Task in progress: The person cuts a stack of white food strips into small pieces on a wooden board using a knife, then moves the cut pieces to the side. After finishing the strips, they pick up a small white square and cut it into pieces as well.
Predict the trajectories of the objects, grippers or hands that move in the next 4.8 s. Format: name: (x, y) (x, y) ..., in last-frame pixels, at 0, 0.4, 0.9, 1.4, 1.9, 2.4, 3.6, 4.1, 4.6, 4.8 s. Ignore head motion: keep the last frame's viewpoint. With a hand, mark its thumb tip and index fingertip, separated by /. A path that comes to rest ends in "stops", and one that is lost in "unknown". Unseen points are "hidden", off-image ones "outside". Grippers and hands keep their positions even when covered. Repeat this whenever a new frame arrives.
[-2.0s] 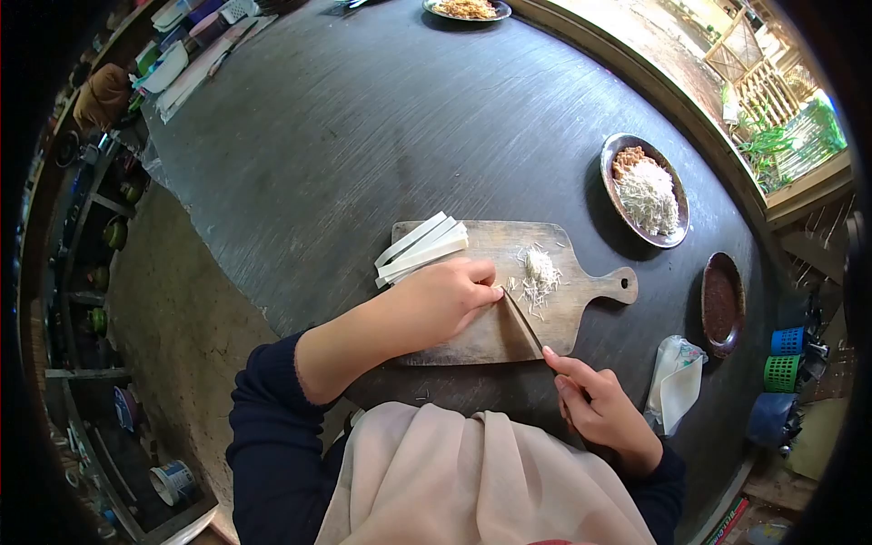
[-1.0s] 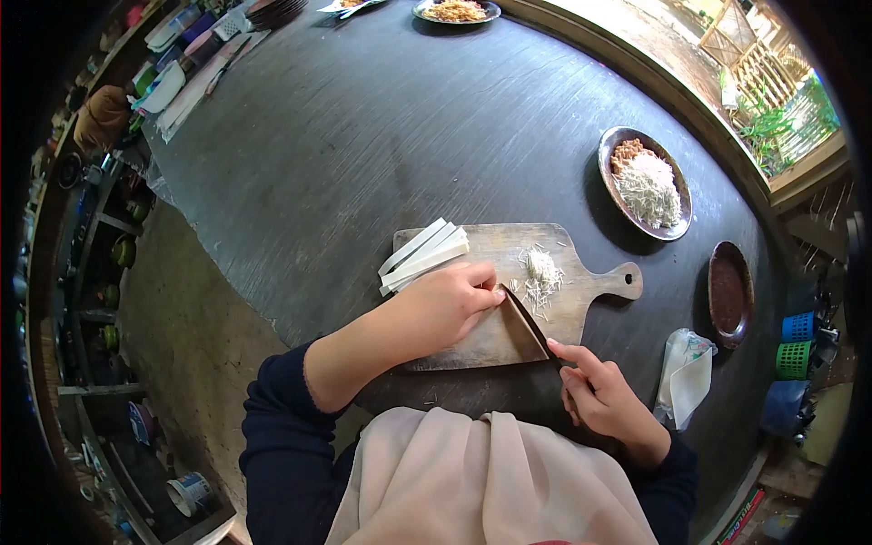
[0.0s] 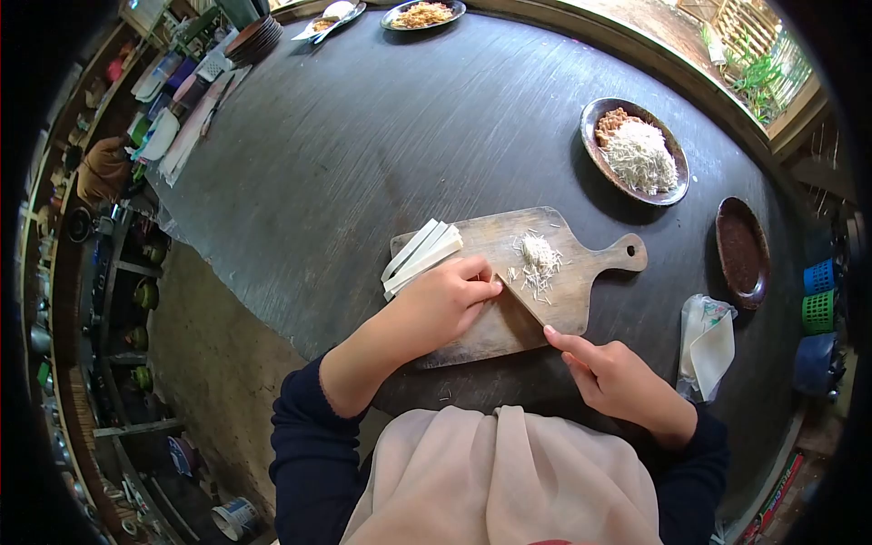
kitchen knife with wooden handle: (534, 316) (536, 318) (535, 318) (552, 325) (542, 323) (550, 325) (538, 319) (538, 319) (545, 326) (541, 319)
right hand: (568, 365)/(548, 334) (571, 368)/(551, 335) (570, 368)/(550, 333) (592, 373)/(570, 343) (576, 369)/(555, 335) (589, 372)/(566, 340) (574, 369)/(553, 338) (569, 364)/(549, 331) (582, 375)/(559, 344) (575, 364)/(554, 332)

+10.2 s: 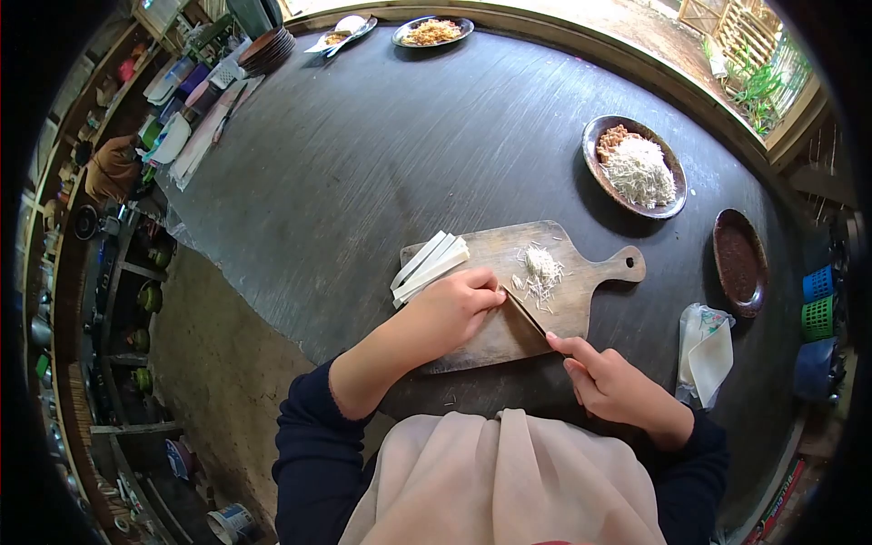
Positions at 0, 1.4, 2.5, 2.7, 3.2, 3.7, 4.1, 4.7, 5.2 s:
kitchen knife with wooden handle: (538, 328) (535, 330) (549, 340) (550, 339) (550, 339) (553, 341) (551, 335) stops
right hand: (570, 371)/(552, 343) (568, 373)/(547, 342) (567, 368)/(545, 329) (568, 373)/(546, 331) (564, 367)/(543, 331) (571, 362)/(550, 336) (569, 358)/(548, 326) (563, 362)/(541, 327) (572, 358)/(548, 326)

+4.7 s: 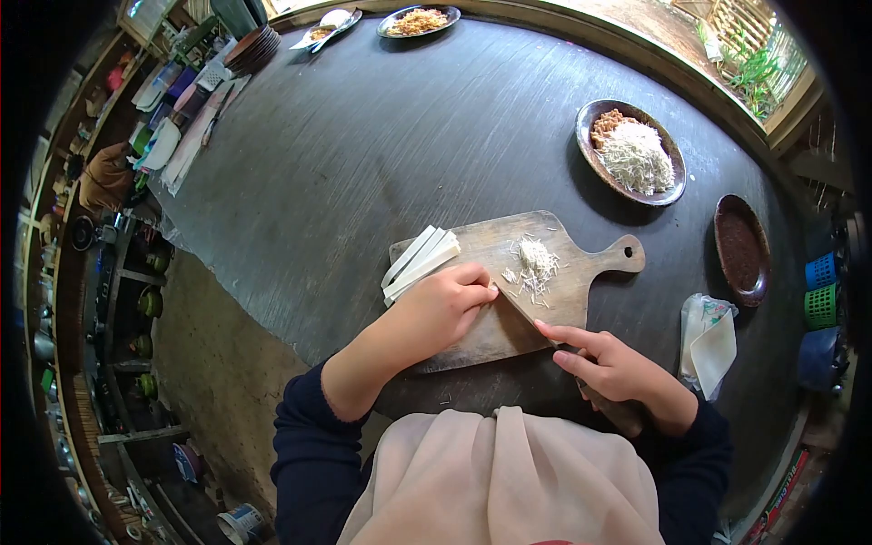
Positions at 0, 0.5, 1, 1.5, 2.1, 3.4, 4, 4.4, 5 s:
kitchen knife with wooden handle: (542, 330) (547, 330) (547, 331) (554, 332) (548, 330) (550, 333) (568, 313) (576, 335) (549, 346)
right hand: (559, 358)/(536, 322) (569, 355)/(543, 321) (561, 354)/(538, 321) (573, 354)/(548, 324) (568, 352)/(543, 319) (570, 357)/(545, 325) (587, 365)/(569, 313) (588, 410)/(585, 353) (580, 407)/(571, 372)

